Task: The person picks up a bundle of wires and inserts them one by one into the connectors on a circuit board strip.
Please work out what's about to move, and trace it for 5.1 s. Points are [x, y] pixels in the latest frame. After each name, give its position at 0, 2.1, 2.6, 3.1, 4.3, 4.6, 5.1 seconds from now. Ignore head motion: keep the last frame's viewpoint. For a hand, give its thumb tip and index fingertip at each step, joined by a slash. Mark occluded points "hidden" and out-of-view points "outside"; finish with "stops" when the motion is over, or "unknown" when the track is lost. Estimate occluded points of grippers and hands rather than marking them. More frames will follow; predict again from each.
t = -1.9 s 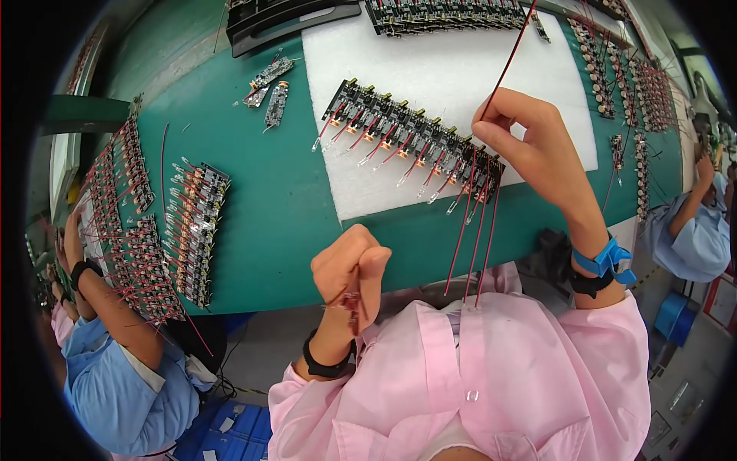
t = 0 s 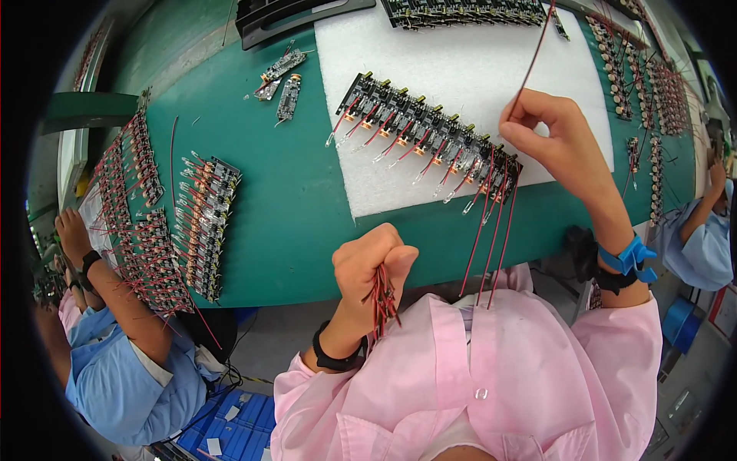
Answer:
bundle of red and black wires: [381, 300] hidden [363, 318] [360, 319] [264, 182] [266, 139] [273, 125]
red and black wire: [532, 62] [500, 66] [514, 69] [515, 73] [439, 220] stops
right hand: [509, 131]/[514, 133] [483, 121]/[495, 126] [484, 126]/[494, 128] [487, 127]/[495, 126] [458, 115]/[457, 103] [359, 142]/[370, 141] [377, 107]/[387, 119]

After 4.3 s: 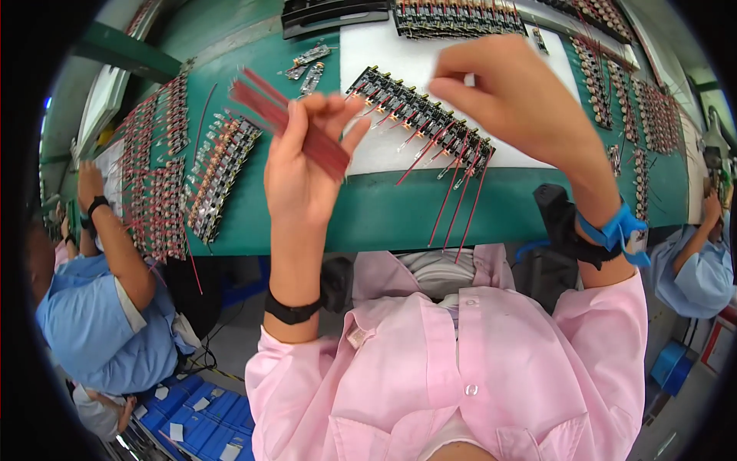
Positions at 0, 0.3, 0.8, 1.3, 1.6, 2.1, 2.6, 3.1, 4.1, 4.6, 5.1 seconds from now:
bundle of red and black wires: [290, 124] [306, 80] [311, 76] [355, 88] [349, 106] [298, 211] [304, 232] [300, 232] stops
red and black wire: hidden hidden [390, 11] [411, 28] [390, 50] [459, 42] [474, 49] [478, 56] [474, 61] [476, 64] [481, 62]
left hand: [290, 100]/[324, 93] [322, 51]/[375, 48] [354, 88]/[371, 99] [378, 113]/[377, 123] [374, 127]/[372, 138] [341, 178]/[339, 210] [342, 189]/[340, 221] stops
right hand: [442, 89]/[443, 84] [369, 98]/[377, 102] [384, 70]/[391, 84] [389, 104]/[398, 111] [385, 122]/[396, 125] [455, 95]/[466, 100] [457, 101]/[466, 107] [461, 107]/[471, 113] stops

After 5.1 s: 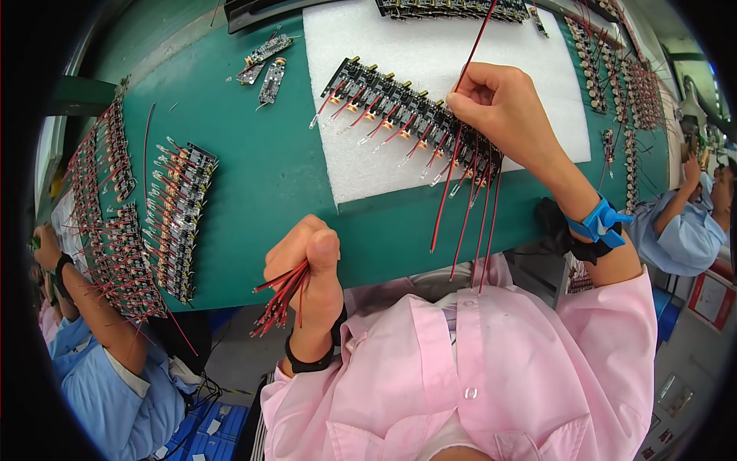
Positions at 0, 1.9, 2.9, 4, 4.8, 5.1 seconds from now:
bundle of red and black wires: [284, 295] [289, 298] [310, 298] [278, 298] [237, 217] [216, 170]
red and black wire: [476, 45] [499, 42] [506, 55] [477, 59] [461, 201] [453, 206]
left hand: [324, 231]/[327, 259] [329, 229]/[326, 255] [331, 236]/[331, 261] [318, 235]/[326, 259] [240, 199]/[283, 212] [239, 171]/[285, 185]
right hand: [455, 96]/[468, 103] [460, 100]/[466, 106] [464, 104]/[465, 103] [457, 107]/[460, 101] [467, 115]/[463, 111] [463, 95]/[460, 91]

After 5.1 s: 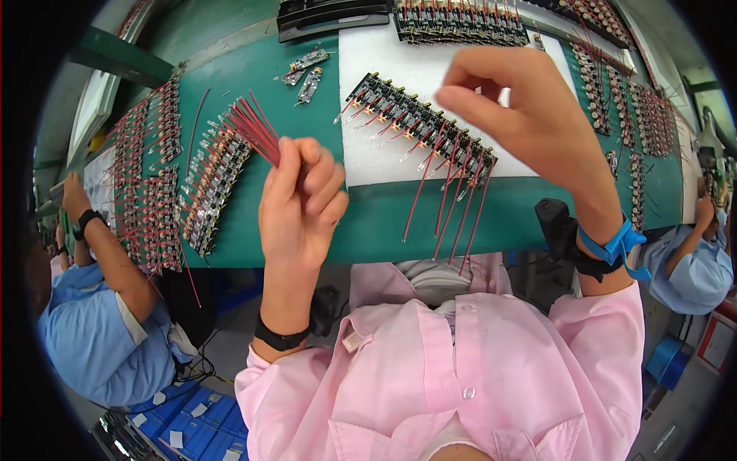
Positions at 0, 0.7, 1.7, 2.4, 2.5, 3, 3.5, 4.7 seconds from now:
bundle of red and black wires: [260, 136] [321, 99] [321, 110] [263, 216] [281, 234] [280, 237] [279, 240] hidden
red and black wire: hidden [325, 66] [377, 43] [436, 46] [446, 54] [457, 61] [454, 64] [457, 71]
left hand: [277, 142]/[310, 155] [334, 66]/[395, 63] [366, 130]/[369, 143] [303, 184]/[312, 223] [313, 195]/[321, 231] unknown
right hand: [452, 100]/[452, 98] [390, 114]/[399, 121] [380, 123]/[393, 129] [434, 96]/[443, 99] [442, 101]/[452, 107] [447, 103]/[460, 108] [446, 103]/[459, 108] [447, 109]/[453, 108]

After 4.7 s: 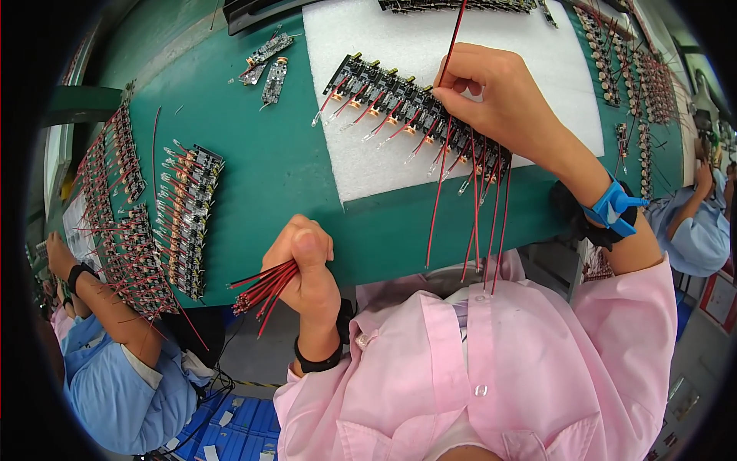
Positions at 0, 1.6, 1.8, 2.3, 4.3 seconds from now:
bundle of red and black wires: hidden [236, 112] [240, 119] [244, 142] [256, 288]
red and black wire: [453, 43] [398, 176] stops
red and black wire: hidden outside [312, 9] [309, 12] [409, 28]
right hand: [445, 91]/[452, 89] [320, 86]/[334, 95] [324, 113]/[345, 117] [335, 133]/[360, 131] [424, 75]/[445, 75]

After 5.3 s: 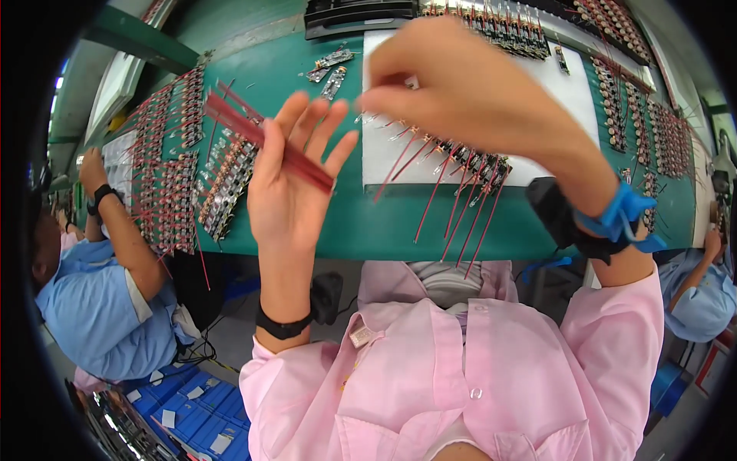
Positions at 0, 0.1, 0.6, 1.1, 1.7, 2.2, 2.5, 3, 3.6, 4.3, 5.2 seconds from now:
bundle of red and black wires: [272, 141] [270, 122] [261, 108] [237, 125] [335, 103] [349, 101] [353, 110] [312, 136] [269, 221] [277, 231] [278, 238]
red and black wire: hidden hidden [289, 88] [309, 141] hidden hidden hidden [339, 108] [442, 40] [441, 48] [459, 52]
left hand: [263, 124]/[300, 100] [258, 103]/[309, 68] [283, 112]/[327, 112] [274, 120]/[305, 141] [368, 117]/[374, 124] [361, 129]/[358, 141] [366, 137]/[363, 145] [358, 157]/[355, 166] [301, 187]/[309, 219] [309, 190]/[314, 223] [308, 189]/[316, 222]
right hand: [381, 100]/[400, 99] [333, 136]/[354, 130] [352, 129]/[369, 138] [347, 139]/[358, 146] [365, 94]/[370, 102] [374, 92]/[381, 102] [376, 91]/[383, 101] [372, 147]/[388, 149] [446, 89]/[458, 93] [443, 92]/[454, 97] [444, 94]/[455, 98]

